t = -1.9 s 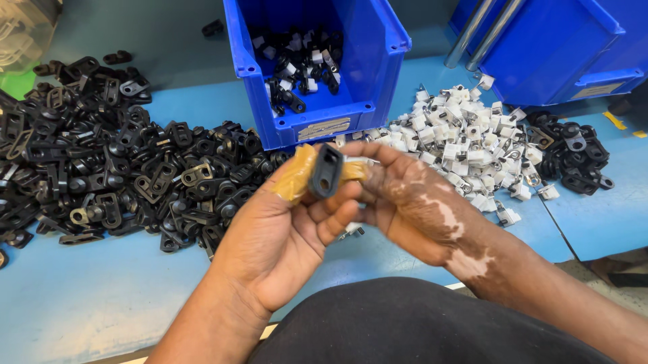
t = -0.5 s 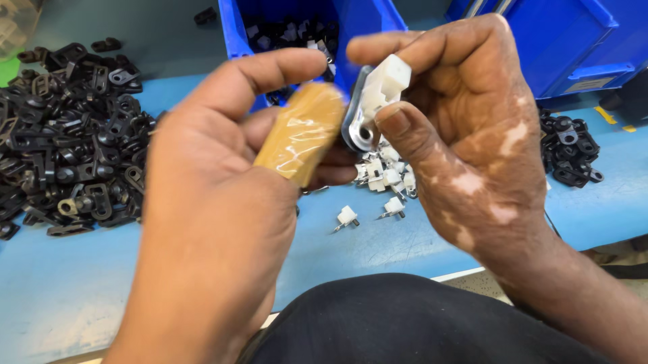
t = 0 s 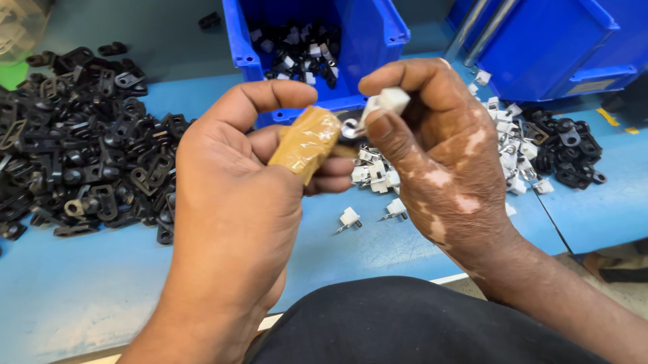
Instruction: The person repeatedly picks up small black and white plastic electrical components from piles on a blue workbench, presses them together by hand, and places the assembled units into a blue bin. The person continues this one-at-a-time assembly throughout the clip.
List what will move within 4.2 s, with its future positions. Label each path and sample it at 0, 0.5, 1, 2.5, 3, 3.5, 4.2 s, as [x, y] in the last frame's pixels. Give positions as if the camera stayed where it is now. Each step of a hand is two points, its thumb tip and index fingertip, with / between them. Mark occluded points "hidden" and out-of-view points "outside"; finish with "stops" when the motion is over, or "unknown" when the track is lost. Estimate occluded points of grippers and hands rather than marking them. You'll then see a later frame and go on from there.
black plastic slotted link: [349, 129] [351, 106] [344, 133] [326, 179] [328, 169] [343, 157] [339, 159]
white connector with metal tab: [383, 105] [363, 122] [357, 150] hidden hidden hidden hidden
white connector with metal tab: [349, 217] [349, 217] [349, 217] [349, 162] [360, 141] [358, 140] [359, 114]
left hand: [344, 101]/[327, 72] [336, 92]/[315, 54] [323, 112]/[321, 77] [309, 165]/[324, 158] [308, 163]/[328, 158] [316, 150]/[333, 153] [331, 118]/[334, 102]
right hand: [368, 116]/[374, 82] [356, 141]/[365, 100] [342, 182]/[370, 137] [365, 156]/[358, 137] [365, 147]/[365, 121] [359, 150]/[348, 119] [346, 145]/[378, 98]

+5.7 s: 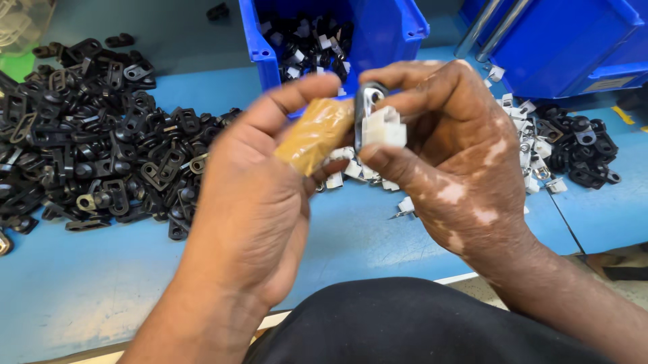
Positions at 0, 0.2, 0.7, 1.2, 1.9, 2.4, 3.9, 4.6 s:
black plastic slotted link: [364, 111] [377, 131] hidden hidden hidden hidden hidden hidden
white connector with metal tab: [384, 129] [384, 154] hidden hidden hidden hidden hidden hidden
black plastic slotted link: hidden hidden hidden hidden hidden [313, 140] [322, 156] [333, 135]
white connector with metal tab: hidden hidden hidden hidden [346, 175] [341, 146] [332, 129] [358, 111]
left hand: [330, 146]/[329, 95] [353, 134]/[350, 99] [333, 220]/[311, 204] [272, 197]/[281, 172] [294, 198]/[277, 172] [311, 186]/[299, 147] [299, 148]/[297, 131] [302, 120]/[317, 112]
right hand: [378, 155]/[403, 113] [368, 193]/[411, 132] [385, 218]/[374, 186] [338, 183]/[332, 167] [343, 184]/[340, 170] [346, 166]/[346, 134] [337, 155]/[346, 114] [363, 145]/[391, 95]

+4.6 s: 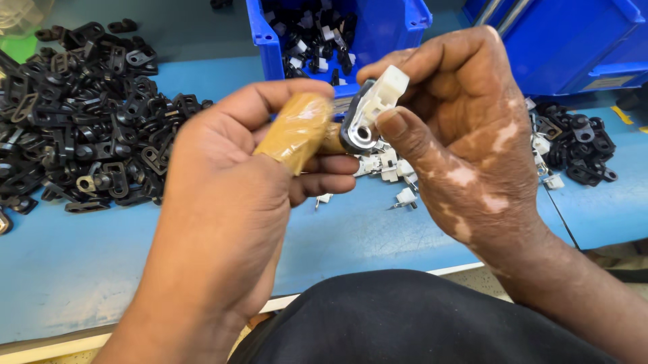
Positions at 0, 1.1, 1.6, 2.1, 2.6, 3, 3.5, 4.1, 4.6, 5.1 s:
black plastic slotted link: [354, 119] [327, 91] [412, 74] [466, 92] [390, 124] [355, 21] hidden hidden hidden hidden
white connector with metal tab: [383, 94] [369, 91] [436, 89] [467, 125] [404, 137] hidden hidden hidden hidden hidden
black plastic slotted link: hidden hidden hidden hidden hidden hidden [311, 169] [346, 167] [336, 145] [349, 135]
white connector with metal tab: [323, 197] [323, 197] [323, 197] [323, 197] [323, 197] [323, 197] [358, 169] [382, 131] [367, 136] [369, 96]
left hand: [326, 102]/[338, 95] [294, 117]/[277, 76] [374, 99]/[376, 43] [432, 119]/[403, 80] [348, 144]/[350, 90] [306, 208]/[297, 190] [325, 178]/[315, 155] [332, 136]/[342, 139] [317, 136]/[346, 149] [331, 121]/[329, 94]
right hand: [386, 129]/[417, 79] [335, 105]/[353, 79] [417, 128]/[452, 80] [441, 162]/[491, 105] [387, 173]/[412, 128] [413, 71]/[439, 41] [347, 180]/[352, 164] [379, 149]/[385, 116] [373, 148]/[364, 120] [371, 122]/[382, 76]

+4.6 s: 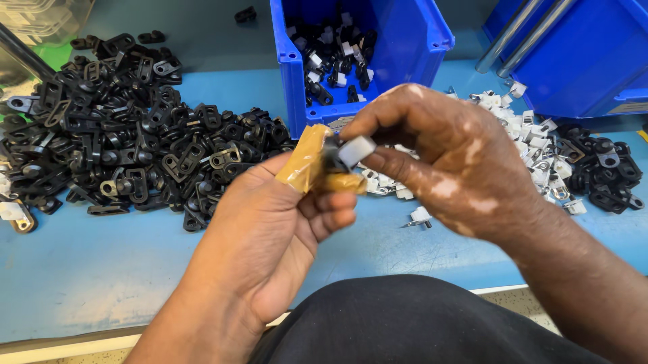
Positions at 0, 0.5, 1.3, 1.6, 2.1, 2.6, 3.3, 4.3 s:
black plastic slotted link: [330, 158] [341, 149] [334, 119] [364, 106] [413, 85] [515, 114] hidden hidden
white connector with metal tab: [355, 152] [355, 115] [372, 101] [378, 102] [431, 108] [501, 142] hidden hidden
black plastic slotted link: hidden hidden hidden hidden hidden hidden [275, 245] [293, 181]
white connector with metal tab: [420, 215] [420, 215] [420, 215] [420, 215] [420, 215] [420, 215] [420, 215] [354, 143]
left hand: [312, 148]/[340, 161] [323, 135]/[323, 109] [320, 96]/[301, 84] [326, 88]/[304, 45] [373, 97]/[372, 63] [494, 112]/[485, 79] [287, 256]/[267, 234] [265, 182]/[286, 178]
right hand: [363, 163]/[356, 135] [360, 138]/[372, 94] [360, 115]/[369, 85] [347, 117]/[360, 95] [420, 142]/[453, 100] [484, 172]/[534, 124] [442, 193]/[454, 191] [348, 155]/[338, 138]

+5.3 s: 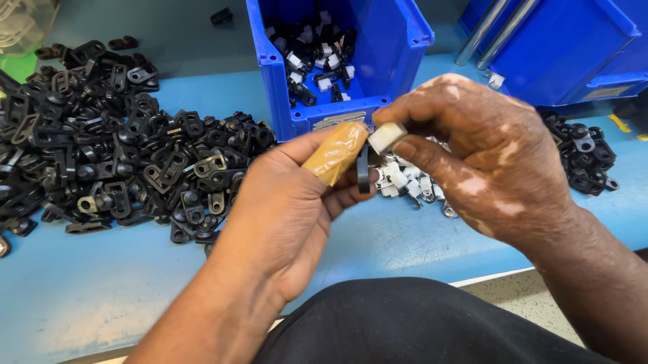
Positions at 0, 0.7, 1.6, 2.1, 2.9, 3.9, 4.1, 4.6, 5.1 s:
black plastic slotted link: [363, 167] [389, 150] [380, 104] [358, 128] [389, 92] hidden hidden hidden hidden
white connector with metal tab: [386, 138] [380, 114] [393, 94] [397, 93] [378, 134] hidden hidden hidden hidden
white connector with metal tab: hidden hidden hidden hidden hidden [358, 186] [362, 192] [363, 189] [379, 172]
left hand: [344, 139]/[367, 137] [369, 125]/[377, 112] [365, 144]/[339, 104] [339, 115]/[324, 81] [368, 99]/[352, 71] [284, 232]/[287, 216] [281, 243]/[282, 218] [307, 216]/[298, 209] [327, 236]/[308, 223]
right hand: [394, 153]/[383, 119] [396, 135]/[385, 103] [385, 126]/[414, 80] [388, 124]/[406, 89] [362, 172]/[400, 110] [362, 200]/[358, 175] [367, 206]/[356, 186] [363, 199]/[364, 181] [381, 178]/[374, 164]

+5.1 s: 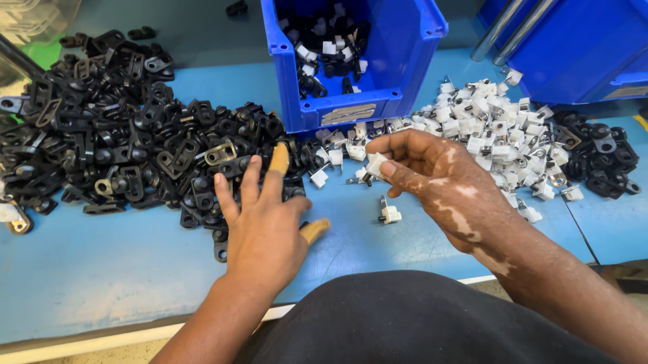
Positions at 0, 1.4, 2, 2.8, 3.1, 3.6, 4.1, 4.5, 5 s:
black plastic slotted link: hidden [341, 165] [349, 129] [352, 124] [350, 157] [364, 128] [378, 116] [375, 100] [398, 109]
white connector with metal tab: [378, 166] [359, 151] [359, 109] [364, 98] [371, 110] [397, 100] [424, 117] [412, 121] [395, 143]
left hand: [325, 229]/[307, 216] [321, 159]/[339, 156] [340, 141]/[333, 88] [342, 139]/[339, 75] [326, 179]/[334, 116] [331, 120]/[336, 101] [378, 106]/[355, 69] [358, 112]/[349, 70] [381, 130]/[378, 77]
right hand: [380, 172]/[374, 158] [363, 158]/[350, 130] [362, 122]/[362, 93] [364, 118]/[364, 83] [358, 147]/[385, 85] [391, 124]/[420, 83] [380, 116]/[390, 96] [382, 127]/[395, 94] [366, 176]/[417, 113]

